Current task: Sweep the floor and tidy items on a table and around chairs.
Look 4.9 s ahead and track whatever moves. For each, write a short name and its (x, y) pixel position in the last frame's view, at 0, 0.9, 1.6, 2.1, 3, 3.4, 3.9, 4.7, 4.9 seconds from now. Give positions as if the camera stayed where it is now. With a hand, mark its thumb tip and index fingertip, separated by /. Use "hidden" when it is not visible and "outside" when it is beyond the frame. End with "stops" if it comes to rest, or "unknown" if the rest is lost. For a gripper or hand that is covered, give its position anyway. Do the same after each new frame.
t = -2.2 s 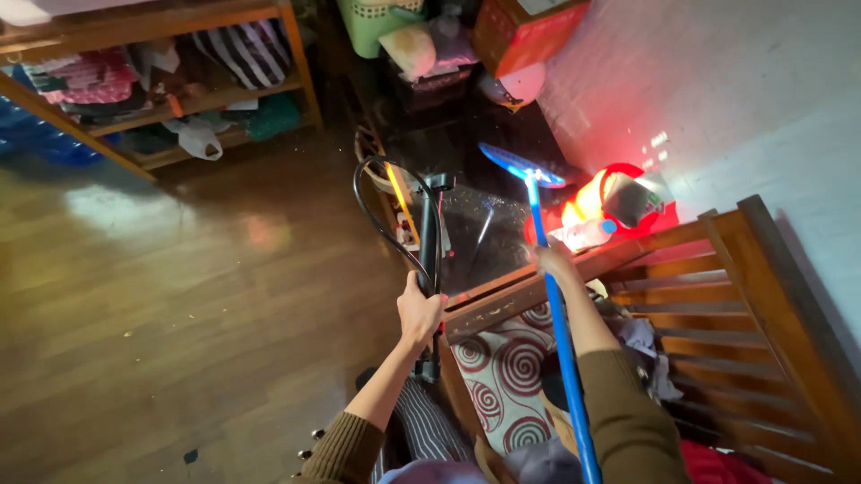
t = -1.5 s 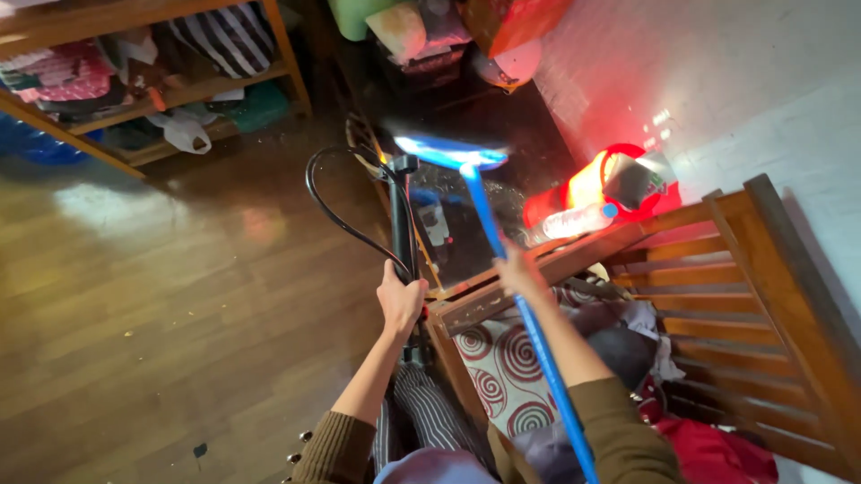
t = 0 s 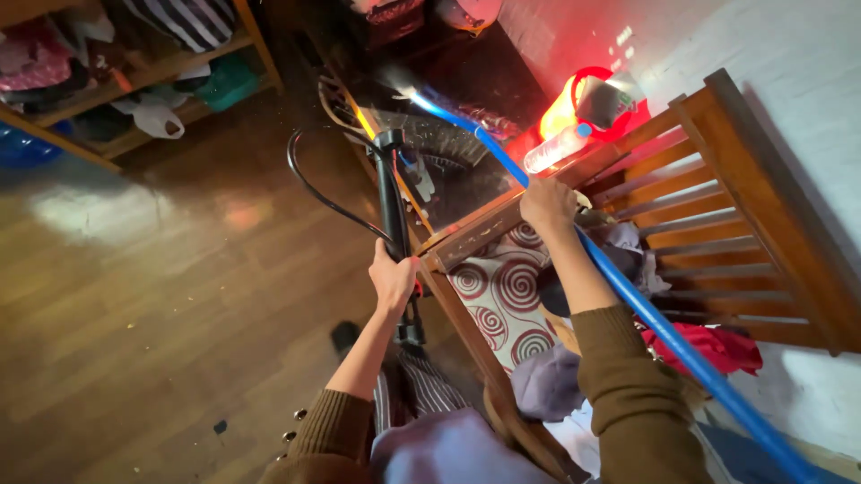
blue broom: (545, 202) (418, 201) (388, 262) (366, 249) (382, 229) (412, 218) (435, 139) (395, 108) (370, 128)
black bicycle pump: (393, 231) (319, 187) (330, 196) (325, 201) (310, 188) (316, 153) (366, 122) (333, 123) (299, 134)
left hand: (411, 261)/(398, 250) (318, 217)/(318, 203) (329, 227)/(329, 215) (324, 234)/(323, 222) (310, 222)/(306, 209) (322, 181)/(315, 172) (375, 149)/(366, 131) (353, 146)/(342, 143) (319, 154)/(308, 151)
right hand: (532, 191)/(532, 189) (415, 203)/(410, 198) (390, 257)/(392, 249) (377, 244)/(376, 241) (384, 224)/(388, 218) (419, 215)/(423, 218) (435, 147)/(427, 137) (387, 115)/(396, 129) (372, 155)/(372, 139)

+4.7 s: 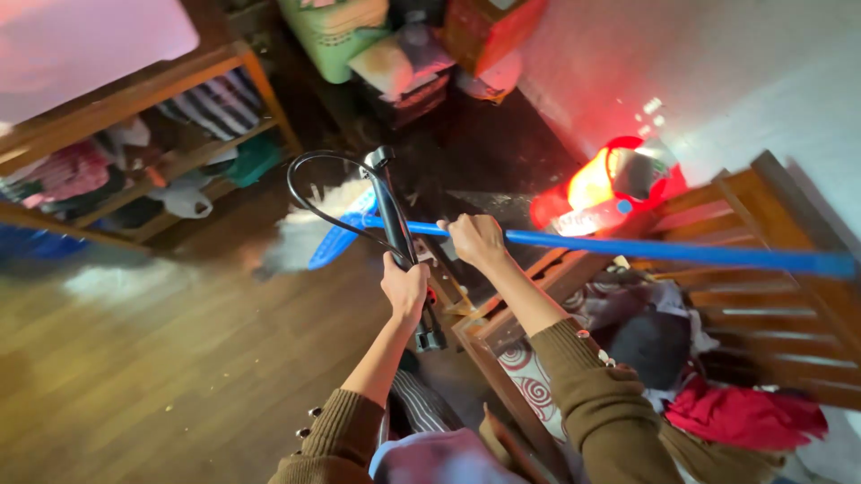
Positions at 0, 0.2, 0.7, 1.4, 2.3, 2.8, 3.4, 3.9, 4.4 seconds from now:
blue broom: (464, 231) (443, 249) (442, 298) (476, 311) (470, 302) (487, 307) stops
black bicycle pump: (400, 246) (367, 261) (367, 301) (421, 300) (416, 292) (293, 344) outside (142, 464) (379, 275)
left hand: (422, 268)/(409, 264) (389, 281)/(377, 277) (386, 323)/(375, 315) (438, 320)/(427, 315) (435, 313)/(422, 301) (316, 375)/(296, 352) outside (169, 480)/(119, 458) (390, 316)/(363, 280)
right hand: (447, 225)/(455, 234) (432, 261)/(430, 246) (432, 290)/(436, 296) (468, 309)/(471, 313) (454, 304)/(446, 292) (312, 329)/(302, 341) outside (144, 471)/(124, 437) (372, 273)/(373, 258)

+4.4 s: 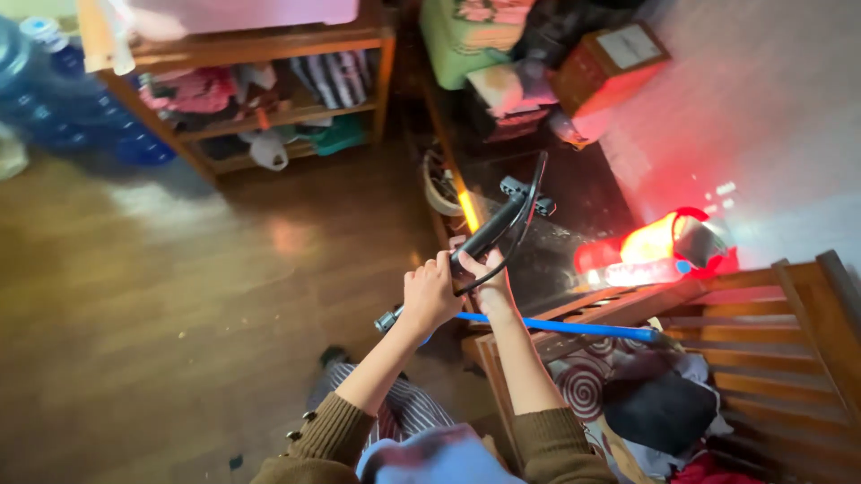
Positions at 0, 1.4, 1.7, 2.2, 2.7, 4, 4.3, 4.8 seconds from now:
black bicycle pump: (464, 255) (506, 194) (508, 200) (501, 188) (508, 170) (483, 177) stops
black cap: (659, 414) (659, 414) (659, 414) (659, 414) (659, 414) (658, 394) (658, 390) (726, 344)
left hand: (462, 296)/(448, 256) (487, 187)/(493, 164) (492, 190)/(493, 176) (481, 178)/(494, 165) (499, 173)/(500, 144) (684, 413)/(674, 405) (658, 405)/(659, 372) (706, 292)/(687, 308)
right hand: (459, 251)/(461, 239) (515, 170)/(520, 183) (523, 178)/(530, 184) (514, 179)/(515, 185) (524, 188)/(525, 192) (662, 404)/(698, 414) (672, 408)/(689, 405) (790, 349)/(801, 344)

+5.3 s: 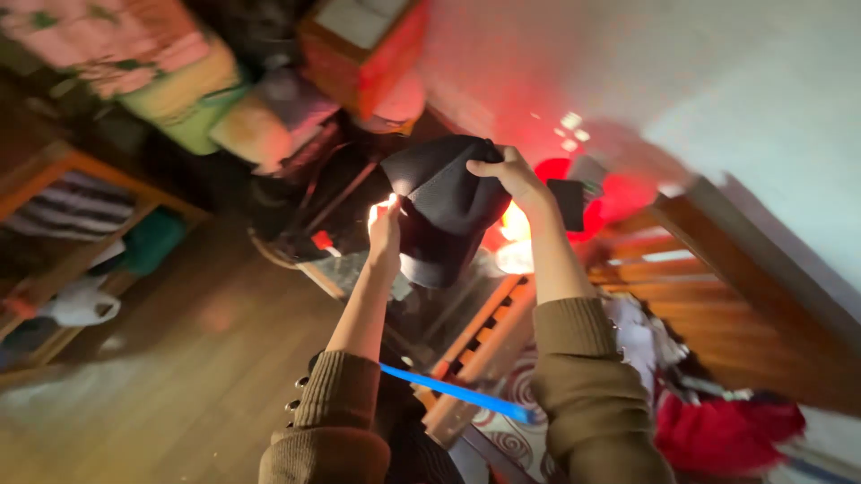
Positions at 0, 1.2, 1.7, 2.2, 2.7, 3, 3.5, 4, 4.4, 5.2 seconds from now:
black cap: (447, 202) (330, 189) stops
lavender bag with khaki strap: (630, 336) (630, 336) (630, 336) (604, 359) (601, 358) (597, 353) (604, 357) (614, 383) (613, 394) (452, 273)
left hand: (394, 196)/(403, 208) (405, 221)/(396, 217) (617, 317)/(609, 306) (618, 378)/(605, 384) (601, 374)/(592, 375) (598, 375)/(587, 384) (618, 371)/(587, 361) (615, 369)/(613, 352) (623, 381)/(619, 348) (426, 251)/(414, 226)
right hand: (470, 165)/(474, 149) (409, 169)/(416, 160) (600, 280)/(593, 269) (616, 373)/(631, 369) (604, 384)/(634, 375) (596, 387)/(628, 372) (595, 375)/(604, 375) (641, 409)/(646, 387) (670, 369)/(655, 363) (507, 251)/(510, 222)

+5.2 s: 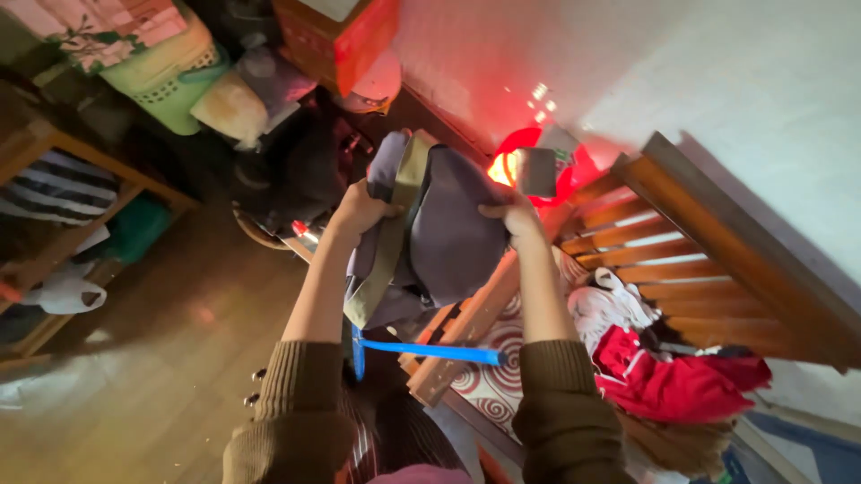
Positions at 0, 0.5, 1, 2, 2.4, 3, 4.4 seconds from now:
lavender bag with khaki strap: (428, 231) (406, 214) (393, 215) (396, 221) (394, 218) (396, 210) (391, 219)
left hand: (401, 207)/(390, 186) (377, 208)/(364, 174) (364, 210)/(365, 198) (363, 205)/(366, 201) (362, 205)/(364, 201) (370, 209)/(360, 202) (398, 268)/(388, 237)
right hand: (481, 208)/(484, 183) (451, 224)/(461, 214) (426, 220)/(431, 205) (401, 262)/(403, 255) (389, 228)/(389, 229) (421, 234)/(431, 226) (440, 231)/(449, 224)

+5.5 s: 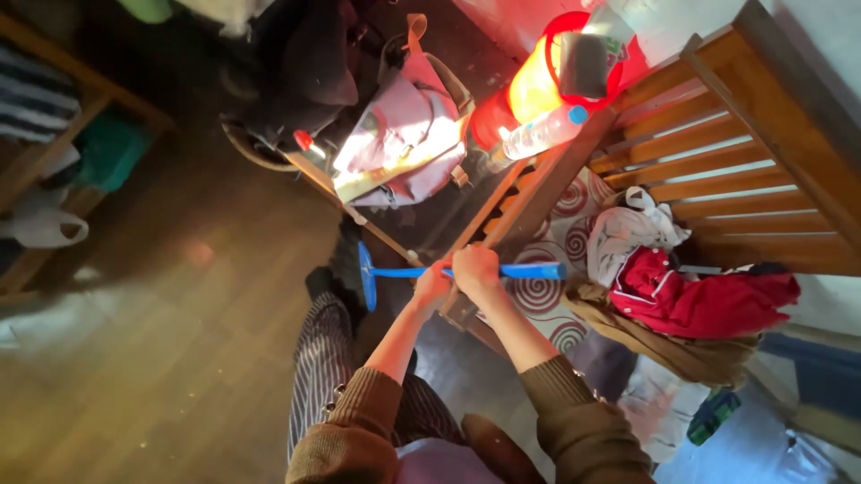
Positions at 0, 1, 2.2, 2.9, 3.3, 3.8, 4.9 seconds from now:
blue broom: (441, 272) outside outside outside outside outside outside
left hand: (448, 277)/(454, 266) (221, 404)/(233, 403) outside outside outside outside outside
right hand: (461, 262)/(463, 264) (241, 446)/(242, 429) outside outside outside outside outside

